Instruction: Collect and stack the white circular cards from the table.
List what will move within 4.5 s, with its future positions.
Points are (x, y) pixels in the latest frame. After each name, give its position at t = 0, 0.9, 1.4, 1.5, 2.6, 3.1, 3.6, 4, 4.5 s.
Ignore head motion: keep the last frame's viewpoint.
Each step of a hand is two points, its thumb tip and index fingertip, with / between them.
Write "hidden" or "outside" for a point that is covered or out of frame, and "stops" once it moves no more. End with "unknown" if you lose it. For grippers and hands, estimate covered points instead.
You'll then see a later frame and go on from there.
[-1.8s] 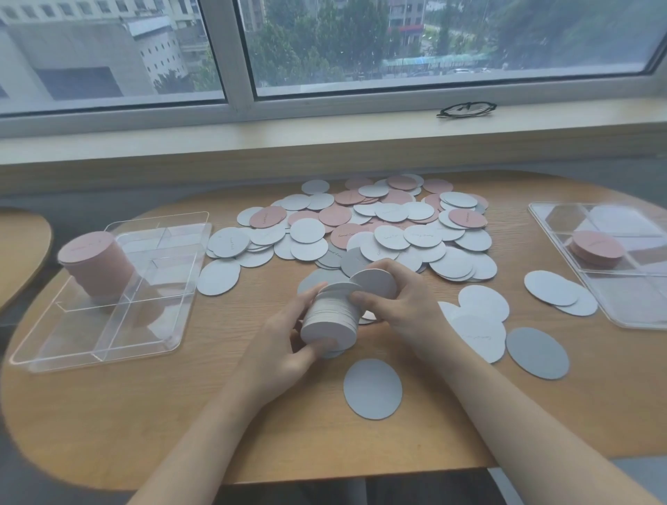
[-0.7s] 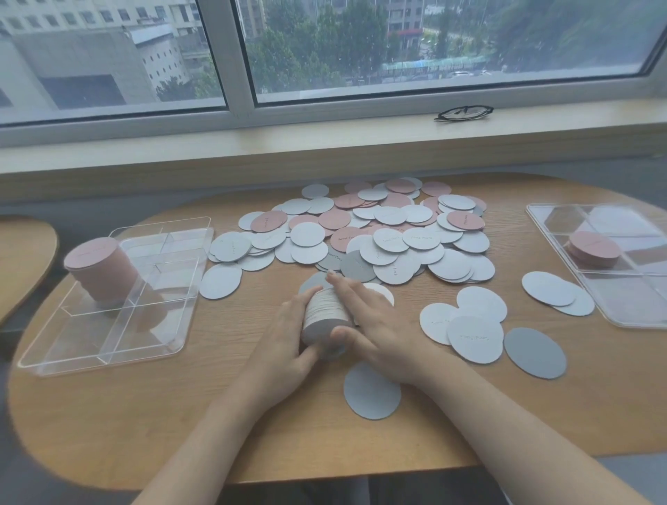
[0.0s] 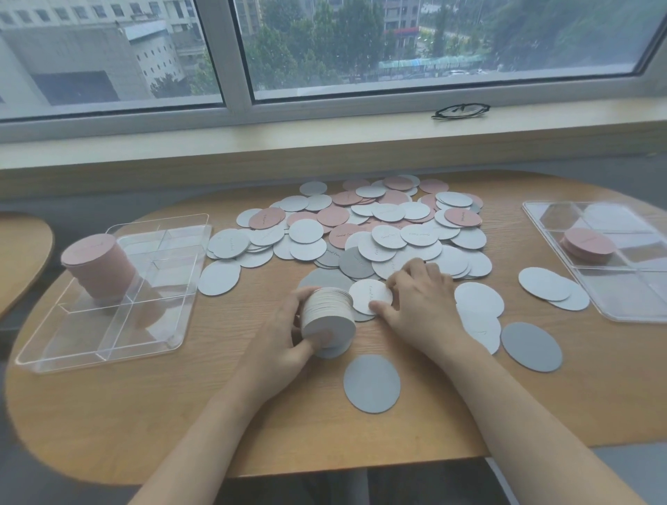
white circular card: (477, 332) (477, 332) (469, 331) (468, 325) (362, 286) hidden hidden hidden hidden
white circular card: (479, 299) (479, 299) (479, 299) (479, 299) (479, 299) (479, 299) (479, 299) (477, 316) (433, 326)
white circular card: (439, 320) (439, 320) (439, 320) (439, 320) (439, 320) (439, 320) (439, 320) (439, 320) (433, 332)
left hand: (326, 337)/(324, 295) (333, 336)/(327, 290) (334, 337)/(327, 292) (333, 337)/(328, 293) (333, 339)/(329, 286) (335, 334)/(321, 276) (331, 337)/(324, 281) stops
right hand: (370, 301)/(389, 285) (392, 301)/(382, 292) (466, 344)/(447, 299) (463, 338)/(447, 291) (373, 285)/(367, 270) (343, 305)/(338, 273) (382, 305)/(391, 277) (460, 321)/(469, 282) (426, 337)/(429, 292)

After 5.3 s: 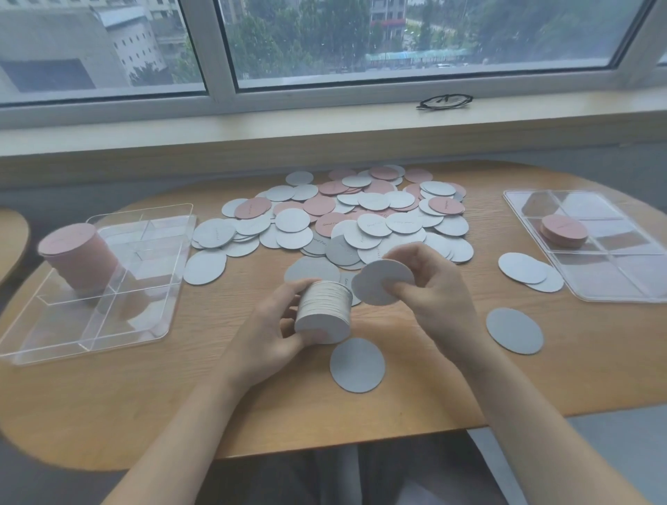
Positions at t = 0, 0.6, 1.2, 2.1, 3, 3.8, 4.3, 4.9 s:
white circular card: (382, 281) (369, 275) hidden hidden hidden hidden hidden hidden
white circular card: (382, 283) (369, 277) hidden hidden hidden hidden hidden hidden
white circular card: (523, 268) (523, 268) (523, 268) (517, 267) (450, 288) (333, 270) hidden hidden
white circular card: (545, 279) (545, 279) (545, 279) hidden (465, 311) hidden hidden hidden
right hand: (387, 284)/(385, 263) (371, 276)/(370, 267) (339, 289)/(329, 269) (493, 270)/(509, 254) (447, 302)/(442, 267) (352, 273)/(336, 258) (328, 295)/(322, 253) (422, 261)/(431, 254)

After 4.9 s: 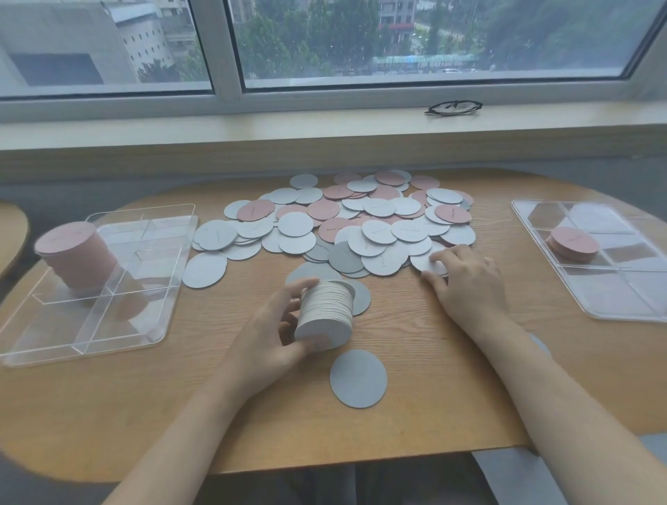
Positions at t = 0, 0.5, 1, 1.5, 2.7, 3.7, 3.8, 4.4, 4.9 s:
small bunch of white circular cards: (430, 259) (417, 268) (354, 268) (338, 283) hidden hidden hidden hidden hidden
white circular card: (458, 266) (458, 266) (458, 266) (458, 266) (458, 266) (445, 262) (432, 266) (330, 284) hidden
left hand: (326, 343)/(319, 283) (325, 342)/(318, 282) (327, 342)/(310, 274) (331, 342)/(319, 285) (330, 341)/(319, 279) (332, 347)/(316, 289) (332, 347)/(316, 289) (329, 344)/(312, 269) (332, 340)/(313, 271)
right hand: (427, 271)/(436, 263) (429, 258)/(428, 255) (364, 275)/(356, 270) (354, 292)/(341, 270) (335, 312)/(332, 264) (451, 257)/(451, 262) (440, 254)/(438, 254) (352, 278)/(340, 272) (331, 302)/(324, 262)

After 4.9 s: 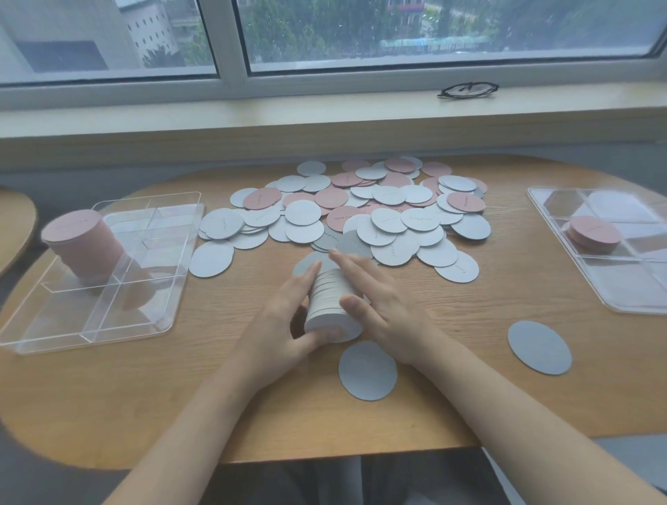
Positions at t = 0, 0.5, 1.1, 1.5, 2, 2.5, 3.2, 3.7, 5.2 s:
small bunch of white circular cards: (448, 259) (448, 259) (435, 257) (425, 257) (372, 269) (343, 266) hidden hidden hidden
white circular card: (211, 258) (211, 258) (211, 258) (211, 258) (211, 258) (211, 258) (211, 258) (211, 258) (240, 290)
left hand: (340, 331)/(321, 260) (343, 337)/(325, 268) (342, 338)/(326, 272) (343, 340)/(328, 275) (341, 340)/(328, 273) (343, 341)/(315, 258) (346, 326)/(307, 250) (303, 296)/(284, 242) (250, 292)/(237, 254)
right hand: (339, 292)/(332, 251) (376, 264)/(380, 243) (428, 260)/(445, 256) (442, 251)/(452, 271) (368, 243)/(377, 256) (348, 252)/(350, 266) (328, 282)/(317, 251) (328, 311)/(326, 253) (327, 311)/(323, 256)

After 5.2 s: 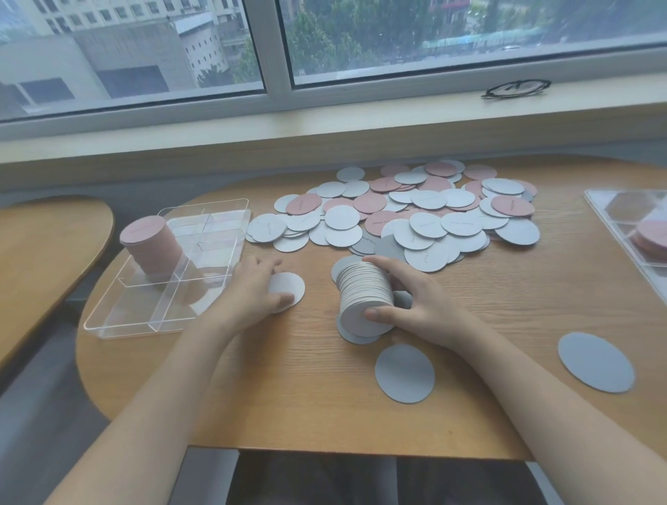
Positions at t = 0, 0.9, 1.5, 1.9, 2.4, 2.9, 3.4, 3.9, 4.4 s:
small bunch of white circular cards: (267, 227) (267, 227) (273, 226) (278, 228) (286, 262) (284, 270) (323, 269) hidden hidden
white circular card: (291, 243) (291, 243) (291, 243) (291, 243) (295, 263) (295, 274) stops
left hand: (291, 292)/(280, 257) (339, 261)/(361, 266) (286, 238)/(270, 215) (283, 233)/(278, 229) (303, 276)/(293, 260) (284, 280)/(293, 266) (327, 270)/(331, 261) (354, 277)/(355, 246) (344, 271)/(345, 247)
right hand: (366, 312)/(362, 260) (362, 317)/(363, 256) (362, 318)/(361, 259) (363, 317)/(362, 260) (361, 316)/(362, 259) (363, 315)/(363, 259) (362, 316)/(362, 259) (352, 323)/(361, 250) (349, 332)/(350, 261)

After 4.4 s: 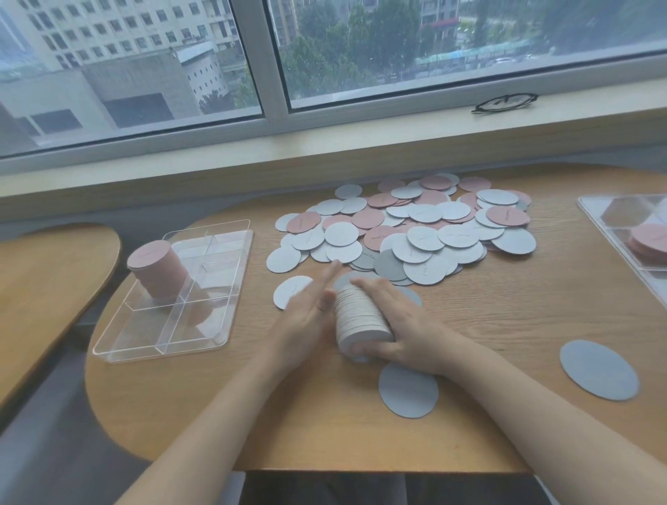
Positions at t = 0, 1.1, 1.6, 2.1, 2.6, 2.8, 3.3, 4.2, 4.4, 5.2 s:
white circular card: (293, 293) (325, 300) hidden hidden hidden hidden hidden hidden hidden hidden
white circular card: (283, 259) (283, 259) (283, 259) (283, 259) (290, 256) (291, 255) (308, 273) (345, 282) hidden hidden
left hand: (343, 289)/(344, 264) (311, 295)/(316, 289) (359, 341)/(338, 278) (310, 280)/(312, 269) (301, 258)/(301, 235) (301, 257)/(301, 246) (294, 272)/(296, 283) (325, 274)/(350, 270) (325, 285)/(338, 272) (369, 338)/(346, 276)
right hand: (351, 348)/(349, 278) (355, 350)/(355, 273) (355, 351)/(360, 266) (358, 346)/(353, 280) (357, 348)/(355, 280) (359, 349)/(355, 280) (357, 347)/(356, 277) (359, 349)/(360, 278) (356, 348)/(352, 274) (411, 279)/(416, 242)

